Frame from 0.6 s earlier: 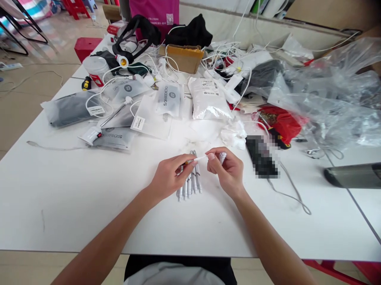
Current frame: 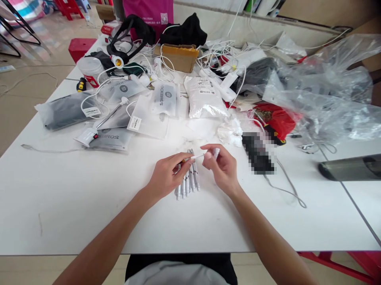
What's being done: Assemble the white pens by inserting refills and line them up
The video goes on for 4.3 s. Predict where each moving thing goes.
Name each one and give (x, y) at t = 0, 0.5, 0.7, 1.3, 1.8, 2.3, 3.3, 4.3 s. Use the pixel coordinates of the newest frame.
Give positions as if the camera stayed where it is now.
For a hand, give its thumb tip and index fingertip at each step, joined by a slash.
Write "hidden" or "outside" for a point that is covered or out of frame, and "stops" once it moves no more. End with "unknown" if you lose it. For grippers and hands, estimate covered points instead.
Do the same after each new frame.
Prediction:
white pen with grey grip: (200, 156) (210, 160) (207, 161) (205, 163) (200, 160) (197, 157) (192, 160) (195, 155)
left hand: (192, 162)/(195, 161) (196, 168)/(198, 166) (196, 167)/(198, 166) (197, 169)/(198, 168) (190, 166)/(200, 157) (190, 161)/(193, 156) (186, 160)/(189, 160) (181, 151)/(182, 153)
right hand: (207, 153)/(202, 150) (230, 144)/(228, 150) (222, 147)/(221, 152) (217, 152)/(216, 158) (206, 155)/(204, 158) (197, 157)/(210, 159) (194, 162)/(195, 163) (198, 158)/(196, 160)

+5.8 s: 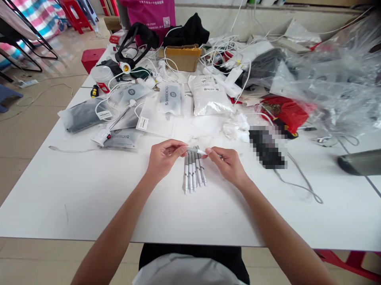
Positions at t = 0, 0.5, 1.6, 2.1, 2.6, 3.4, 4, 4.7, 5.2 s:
white pen with grey grip: (202, 152) (208, 145) (246, 133) (219, 145) stops
white pen with grey grip: (186, 173) (186, 173) (186, 173) (183, 173) (187, 149) (204, 146) (207, 149) (205, 151) (206, 154)
left hand: (190, 147)/(187, 148) (193, 151)/(192, 149) (190, 158)/(191, 153) (184, 160)/(187, 155) (182, 144)/(182, 145) (189, 146)/(186, 148) (195, 151)/(191, 143) (197, 152)/(193, 154) (200, 161)/(201, 155)
right hand: (206, 150)/(204, 160) (220, 140)/(212, 143) (264, 131)/(248, 135) (219, 181)/(219, 159) (237, 154)/(251, 138) (206, 158)/(204, 160) (209, 159)/(205, 157) (207, 158)/(202, 152) (207, 158)/(201, 152)

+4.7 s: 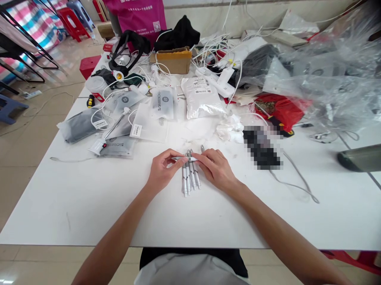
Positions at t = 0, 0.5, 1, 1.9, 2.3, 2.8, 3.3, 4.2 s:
white pen with grey grip: (191, 159) (193, 162) (193, 159) (194, 155) (194, 157) (193, 163) (187, 152) (175, 141)
left hand: (187, 158)/(184, 160) (191, 166)/(193, 160) (186, 163)/(193, 160) (182, 160)/(184, 159) (184, 161)/(187, 159) (189, 166)/(192, 163) (182, 158)/(183, 155) (175, 150)/(176, 155)
right hand: (198, 162)/(193, 157) (199, 163)/(192, 157) (204, 160)/(193, 159) (210, 154)/(202, 153) (206, 157)/(199, 154) (201, 165)/(191, 163) (212, 154)/(215, 137) (215, 144)/(229, 130)

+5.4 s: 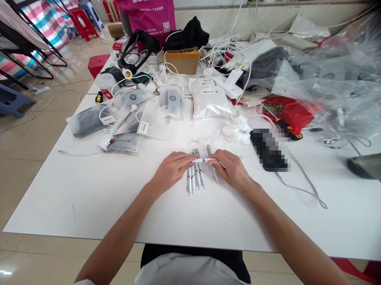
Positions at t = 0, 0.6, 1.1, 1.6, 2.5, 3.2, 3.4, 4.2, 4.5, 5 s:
white pen with grey grip: (201, 160) (200, 163) (202, 161) (183, 137) (180, 142) (196, 155) (199, 163) (203, 160) (201, 165) (201, 169)
left hand: (193, 165)/(200, 158) (195, 166)/(200, 161) (194, 163)/(197, 160) (180, 149)/(180, 149) (181, 148)/(180, 150) (190, 154)/(185, 168) (194, 159)/(190, 174) (190, 156)/(189, 153) (192, 160)/(195, 157) (193, 163)/(197, 160)
right hand: (209, 162)/(208, 160) (206, 165)/(207, 167) (207, 164)/(205, 163) (236, 139)/(254, 126) (257, 138)/(264, 139) (219, 158)/(223, 143) (214, 166)/(207, 159) (206, 167)/(205, 163) (202, 170)/(199, 173) (204, 170)/(201, 183)

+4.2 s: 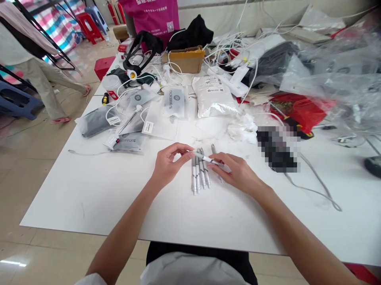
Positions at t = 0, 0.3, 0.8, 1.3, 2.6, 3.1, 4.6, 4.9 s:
white pen with grey grip: (208, 159) (206, 164) (206, 168) (209, 168) (253, 151) (254, 152) (275, 163) (283, 166)
left hand: (195, 155)/(193, 152) (197, 159)/(200, 156) (198, 162)/(202, 159) (200, 163)/(204, 158) (198, 155)/(199, 157) (197, 155)/(197, 157) (199, 163)/(200, 160) (199, 164)/(201, 161)
right hand: (211, 167)/(210, 162) (207, 169)/(204, 172) (209, 169)/(206, 182) (212, 167)/(208, 180) (275, 129)/(272, 150) (276, 132)/(273, 150) (300, 136)/(288, 158) (307, 132)/(297, 159)

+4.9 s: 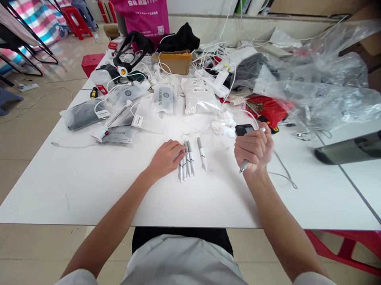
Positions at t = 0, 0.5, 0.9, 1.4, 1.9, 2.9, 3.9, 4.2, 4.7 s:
white pen with grey grip: (252, 150) (234, 138) (232, 141) (224, 130) (205, 141) (203, 151) stops
white pen with grey grip: (181, 165) (181, 165) (181, 165) (181, 165) (181, 165) (182, 164) (189, 139) (192, 138) (191, 142)
left hand: (185, 153)/(187, 152) (184, 152)/(186, 151) (183, 151)/(186, 151) (183, 151)/(185, 150) (184, 153)/(183, 148) (180, 152)/(181, 149) (174, 135)/(177, 135) (175, 136)/(178, 135) (176, 137)/(179, 139)
right hand: (266, 121)/(261, 144) (257, 116)/(247, 133) (248, 121)/(246, 141) (241, 120)/(228, 131) (203, 145)/(202, 145) (235, 139)/(252, 127) (240, 137)/(252, 129) (240, 137)/(252, 129) (234, 137)/(248, 126)

